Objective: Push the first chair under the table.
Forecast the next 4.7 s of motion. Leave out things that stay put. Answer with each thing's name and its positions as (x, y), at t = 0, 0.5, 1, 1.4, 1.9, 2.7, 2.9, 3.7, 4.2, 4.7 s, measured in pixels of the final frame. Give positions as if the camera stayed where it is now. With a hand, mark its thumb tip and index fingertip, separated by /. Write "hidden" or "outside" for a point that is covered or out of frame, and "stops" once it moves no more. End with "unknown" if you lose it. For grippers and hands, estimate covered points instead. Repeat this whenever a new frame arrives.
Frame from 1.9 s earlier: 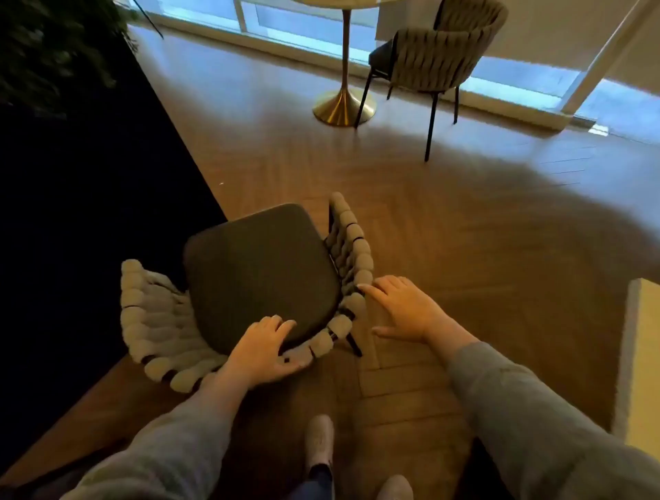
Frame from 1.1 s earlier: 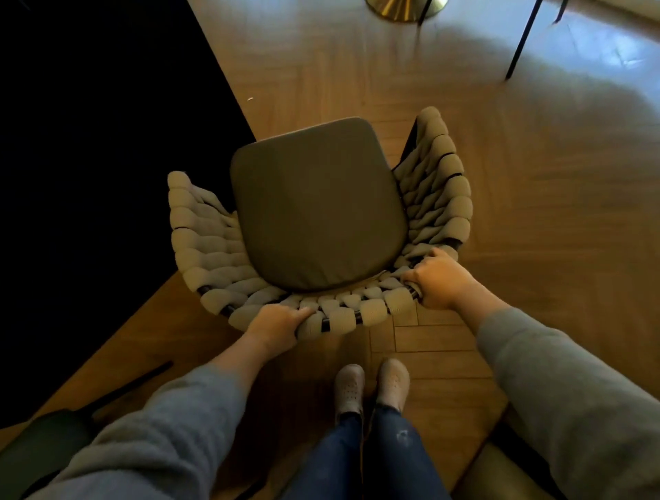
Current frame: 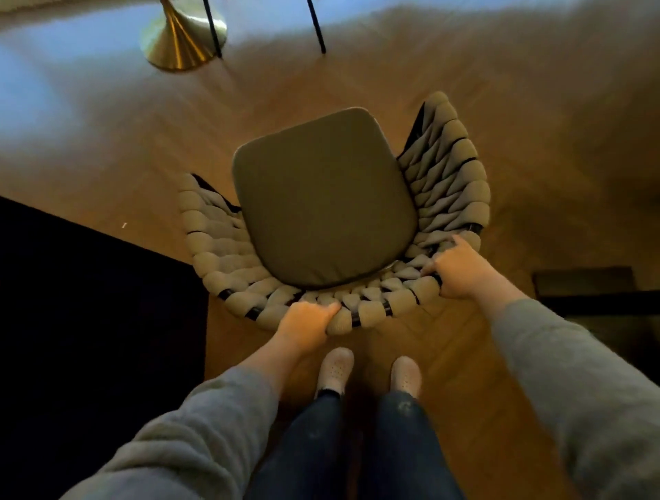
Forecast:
woven chair with olive-gray seat: (325, 201) (406, 305) (464, 446) (548, 436) (590, 373) outside outside outside outside outside
left hand: (330, 324)/(338, 300) (313, 389)/(339, 373) (312, 438)/(332, 432) (382, 392)/(398, 394) (420, 333)/(433, 339) (504, 314)/(516, 325) (531, 304)/(541, 317) (552, 286)/(559, 302) (541, 276)/(553, 297) outside
right hand: (434, 283)/(426, 279) (428, 450)/(422, 425) outside outside (465, 483)/(466, 450) (553, 460)/(549, 430) (573, 448)/(570, 421) (597, 425)/(591, 405) (583, 411)/(596, 393) outside

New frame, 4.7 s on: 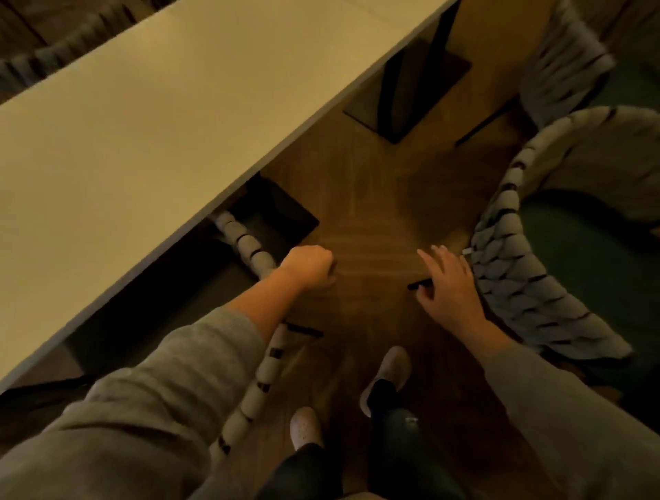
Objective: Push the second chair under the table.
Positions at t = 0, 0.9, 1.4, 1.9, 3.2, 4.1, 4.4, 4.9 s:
woven chair with green seat: (588, 268) outside outside outside (635, 389) (644, 256) (624, 279) (591, 327)
left hand: (335, 272)/(325, 272) (515, 176)/(548, 179) (544, 174)/(552, 190) (579, 261)/(589, 264) (453, 353)/(460, 349) (526, 322)/(530, 316) (521, 358)/(523, 349) (546, 439)/(539, 416)
right hand: (419, 286)/(421, 250) (495, 217)/(539, 211) (523, 251)/(540, 235) (601, 359)/(602, 333) (521, 491)/(514, 463) (659, 377)/(629, 358) (657, 389)/(627, 370) outside/(628, 387)

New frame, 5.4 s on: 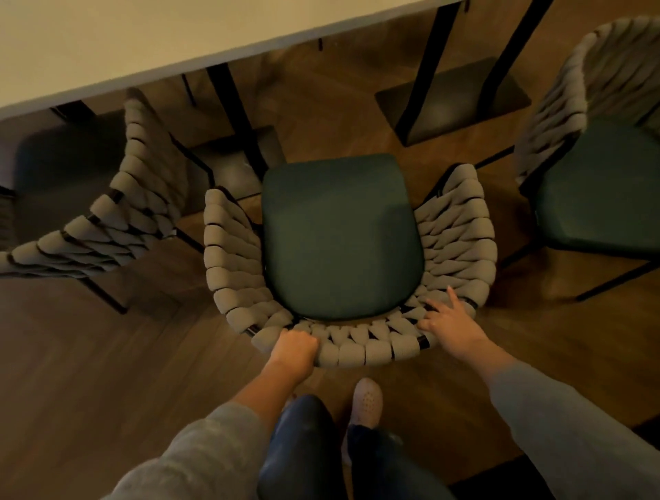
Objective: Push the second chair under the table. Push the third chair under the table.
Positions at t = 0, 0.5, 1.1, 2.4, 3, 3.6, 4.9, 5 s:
woven chair with green seat: (341, 238) (318, 192) (300, 161) (273, 127) (285, 121) stops
woven chair with green seat: (603, 186) (603, 186) (603, 186) (603, 186) (603, 186) (603, 186) outside outside
left hand: (306, 351)/(308, 347) (316, 287)/(323, 269) (295, 236)/(304, 226) (263, 193)/(267, 178) (441, 96)/(442, 92) (541, 72)/(570, 63) (620, 160)/(613, 166) (623, 185)/(619, 190)
right hand: (442, 331)/(415, 319) (421, 246)/(402, 243) (397, 198)/(379, 198) (346, 158)/(322, 143) (483, 118)/(506, 100) (573, 100)/(610, 98) (633, 202)/(625, 187) (642, 233)/(631, 216)

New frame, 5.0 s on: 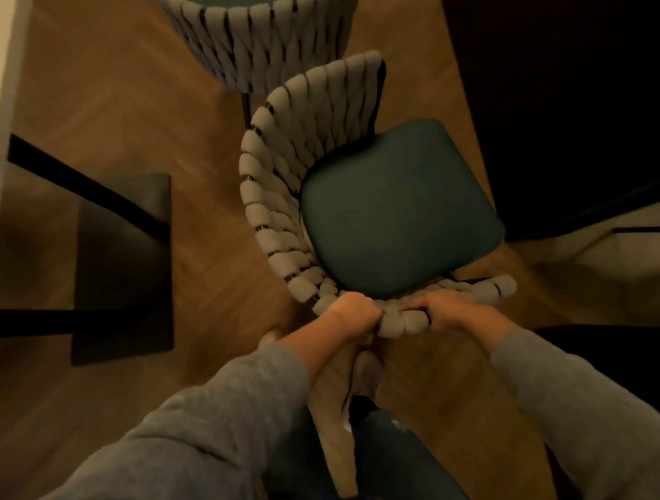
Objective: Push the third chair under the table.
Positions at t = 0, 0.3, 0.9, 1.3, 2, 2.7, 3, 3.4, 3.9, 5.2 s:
woven chair with green seat: (397, 209) (409, 221) (416, 225) (421, 213) (378, 242) (319, 326) (296, 314) (257, 313) (214, 324) (179, 318)
left hand: (367, 327)/(367, 318) (356, 343)/(381, 310) (284, 229)/(301, 226) (325, 258)/(339, 248) (377, 419)/(378, 395) outside outside outside/(347, 477) (319, 462)/(307, 438) (270, 411)/(253, 391)
right hand: (426, 327)/(394, 306) (453, 376)/(434, 326) (331, 312)/(336, 286) (393, 326)/(388, 298) (481, 422)/(451, 395) (505, 493)/(476, 480) (477, 435)/(450, 427) (414, 346)/(394, 351) (340, 303)/(323, 314) (268, 259)/(261, 272)

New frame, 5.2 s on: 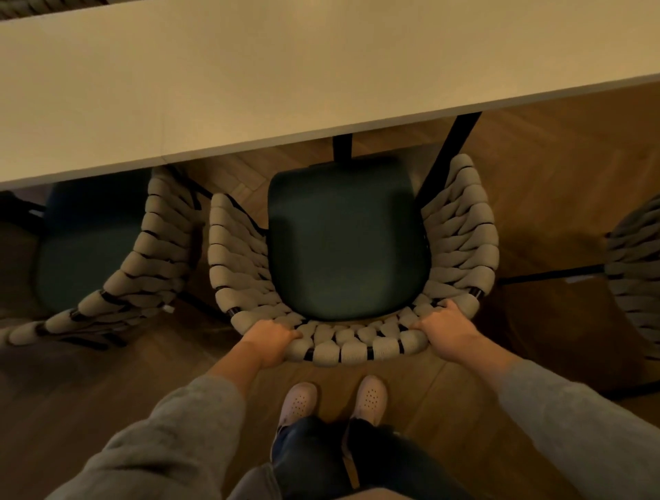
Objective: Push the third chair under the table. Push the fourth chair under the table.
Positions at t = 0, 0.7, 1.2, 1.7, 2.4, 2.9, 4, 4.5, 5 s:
woven chair with green seat: (348, 238) (352, 217) (347, 215) (342, 218) (320, 185) stops
woven chair with green seat: (637, 268) (637, 268) (637, 268) (637, 268) (637, 268) outside outside outside (644, 256)
left hand: (288, 347)/(303, 327) (316, 296)/(326, 289) (300, 272)/(313, 267) (307, 293)/(313, 273) (620, 240)/(620, 229) outside outside outside outside
right hand: (426, 332)/(410, 324) (446, 277)/(429, 272) (427, 262)/(413, 258) (423, 269)/(404, 255) outside outside outside outside outside

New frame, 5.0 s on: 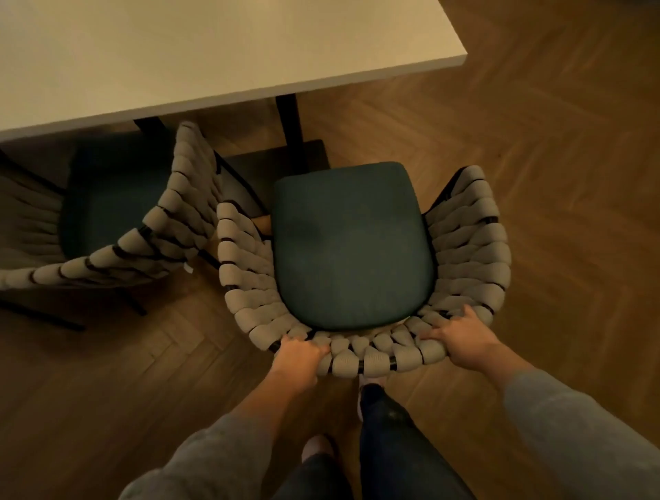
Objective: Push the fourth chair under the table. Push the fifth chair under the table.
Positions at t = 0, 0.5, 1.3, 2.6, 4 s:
woven chair with green seat: (353, 246) (345, 198) (326, 150) (322, 129) hidden
left hand: (312, 367)/(326, 343) (320, 306)/(330, 293) (296, 233)/(302, 221) (322, 208)/(313, 206) outside
right hand: (445, 339)/(418, 328) (433, 273)/(409, 267) (396, 211)/(376, 209) (359, 161)/(364, 164) outside

